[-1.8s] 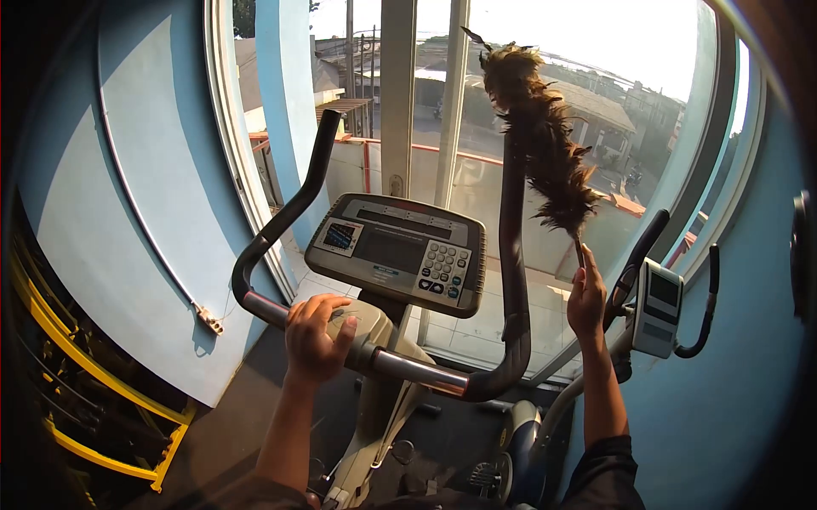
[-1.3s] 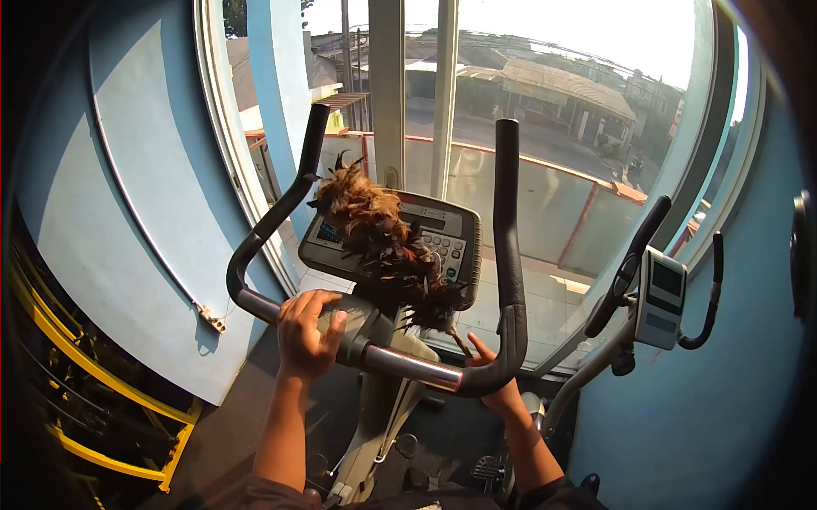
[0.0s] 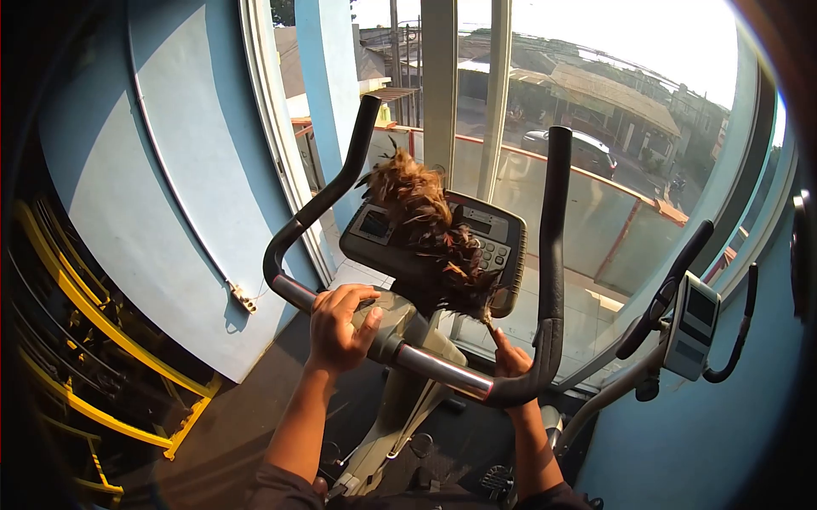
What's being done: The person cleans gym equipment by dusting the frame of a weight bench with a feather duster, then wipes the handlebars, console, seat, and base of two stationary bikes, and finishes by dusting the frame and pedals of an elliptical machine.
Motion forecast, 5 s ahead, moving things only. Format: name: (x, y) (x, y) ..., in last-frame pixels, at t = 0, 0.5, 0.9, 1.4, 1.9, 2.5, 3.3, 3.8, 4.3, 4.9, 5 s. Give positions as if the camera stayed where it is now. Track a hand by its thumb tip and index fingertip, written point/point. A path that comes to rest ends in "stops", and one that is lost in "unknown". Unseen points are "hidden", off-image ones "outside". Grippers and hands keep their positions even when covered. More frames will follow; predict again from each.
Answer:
brown feather duster: (437, 238) (492, 245) (420, 300) (494, 347) (397, 282) (450, 318) (436, 414) (383, 464) (330, 420) (355, 376) (359, 401)
left hand: (379, 313)/(373, 298) (379, 313)/(374, 298) (381, 313)/(376, 298) (381, 313)/(376, 298) (383, 313)/(378, 299) (381, 311)/(378, 297) (374, 322)/(372, 308) (306, 426)/(303, 400) (279, 473)/(277, 453) (304, 499)/(299, 482) (306, 501)/(299, 484)
right hand: (492, 363)/(489, 335) (509, 375)/(522, 345) (513, 381)/(505, 355) (577, 431)/(574, 418) (474, 334)/(462, 320) (550, 390)/(542, 377) (475, 493)/(468, 495) outside outside (374, 479)/(377, 453) (371, 471)/(375, 442)

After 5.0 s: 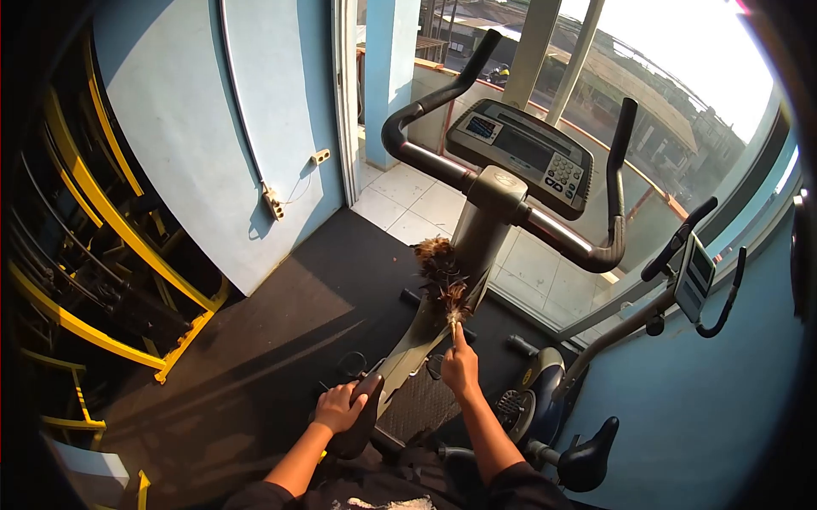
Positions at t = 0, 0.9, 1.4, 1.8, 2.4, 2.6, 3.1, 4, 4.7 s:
brown feather duster: (444, 282) (427, 237) (409, 267) (416, 255) (378, 331) (392, 317) (378, 321) (348, 353) (344, 375)
left hand: (366, 400)/(355, 383) (313, 363)/(314, 359) (351, 380)/(346, 372) (376, 399)/(362, 397) stops
right hand: (447, 357)/(453, 326) (436, 298)/(445, 282) (424, 291)/(427, 291) (427, 275)/(430, 276) (402, 313)/(405, 318) (418, 303)/(421, 306) (408, 310)/(412, 313) (376, 301)/(375, 310) (364, 391)/(369, 390)

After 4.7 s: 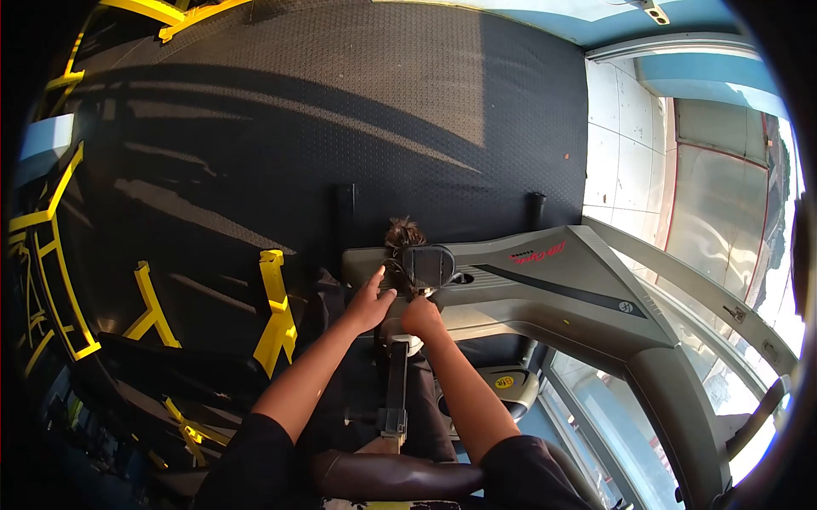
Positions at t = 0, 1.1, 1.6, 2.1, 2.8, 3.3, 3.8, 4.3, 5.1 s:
brown feather duster: (402, 255) (403, 335) (486, 463) outside (628, 422) (578, 356) (577, 348) (581, 378) (504, 338)
left hand: (394, 293)/(380, 268) (373, 334)/(371, 318) (296, 334)/(304, 316) outside outside outside unknown
right hand: (406, 313)/(410, 310) (479, 414)/(469, 399) outside/(445, 506) outside (574, 444)/(580, 438) (549, 355)/(552, 352) (543, 347)/(546, 345) (551, 376)/(553, 373) (486, 334)/(488, 329)

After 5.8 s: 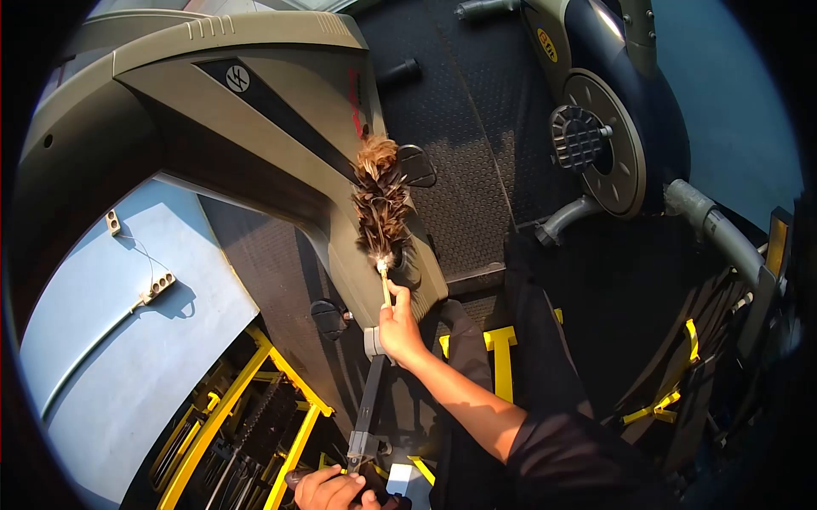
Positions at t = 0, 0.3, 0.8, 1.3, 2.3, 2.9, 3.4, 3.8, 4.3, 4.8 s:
brown feather duster: (380, 204) (405, 279) (423, 271) (453, 337) (599, 416) hidden hidden hidden hidden (746, 191)
left hand: (371, 491)/(362, 481) (383, 493)/(366, 479) (380, 484)/(372, 473) (382, 490)/(377, 484) (374, 506)/(362, 488) (385, 495)/(382, 493) (679, 469)/(699, 452) unknown
right hand: (386, 305)/(391, 283) (428, 386)/(432, 367) (414, 349)/(418, 334) (426, 383)/(430, 375) (571, 466)/(571, 461) (668, 507)/(674, 492) unknown

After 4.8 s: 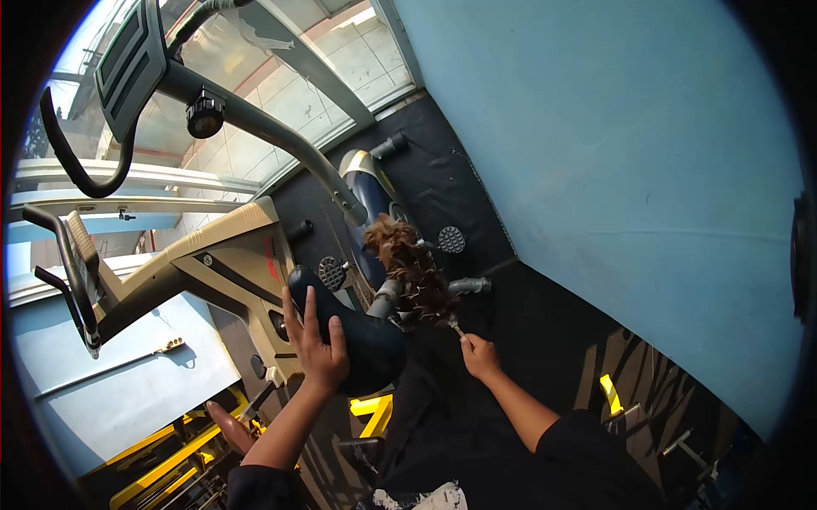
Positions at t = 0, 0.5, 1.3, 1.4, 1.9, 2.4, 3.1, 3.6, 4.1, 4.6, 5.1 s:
brown feather duster: (411, 272) (390, 185) (396, 181) (377, 169) (365, 180) (414, 223) (427, 261) (441, 259) (429, 284) (359, 179) (375, 196)
left hand: (335, 319)/(299, 289) (333, 315)/(320, 289) unknown
right hand: (460, 339)/(459, 340) (413, 234)/(413, 226) (409, 212)/(407, 211) (407, 224)/(407, 218) (401, 234)/(398, 223) (424, 265)/(423, 261) (438, 333)/(439, 323) (448, 296)/(448, 291) (455, 364)/(455, 349) (402, 225)/(399, 215) (417, 255)/(415, 243)

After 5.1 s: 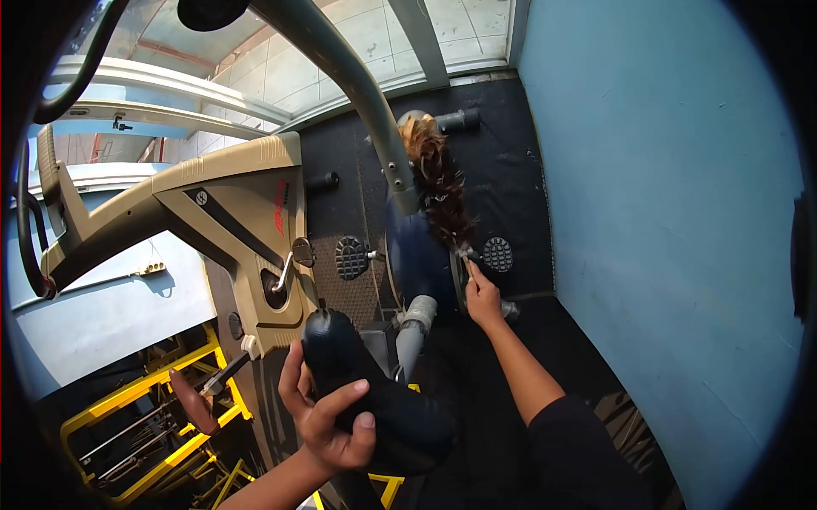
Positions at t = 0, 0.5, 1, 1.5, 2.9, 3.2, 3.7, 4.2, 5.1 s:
brown feather duster: (440, 185) (480, 330) (533, 360) (333, 252) (350, 341) (343, 318) (376, 309) (339, 309) (355, 258)
left hand: (363, 412)/(361, 384) (361, 413)/(357, 382) (303, 448)/(280, 388) (317, 353)/(327, 335) (379, 372)/(382, 363) (383, 358)/(387, 349) (383, 362)/(388, 355) (384, 352)/(388, 346) (384, 287)/(382, 285)
right hand: (471, 279)/(471, 262) (546, 401)/(544, 385) (563, 377)/(558, 368) (443, 307)/(412, 276) (354, 308)/(362, 309) (346, 287)/(355, 284) (382, 294)/(388, 290) (336, 267)/(346, 277) (371, 235)/(379, 235)

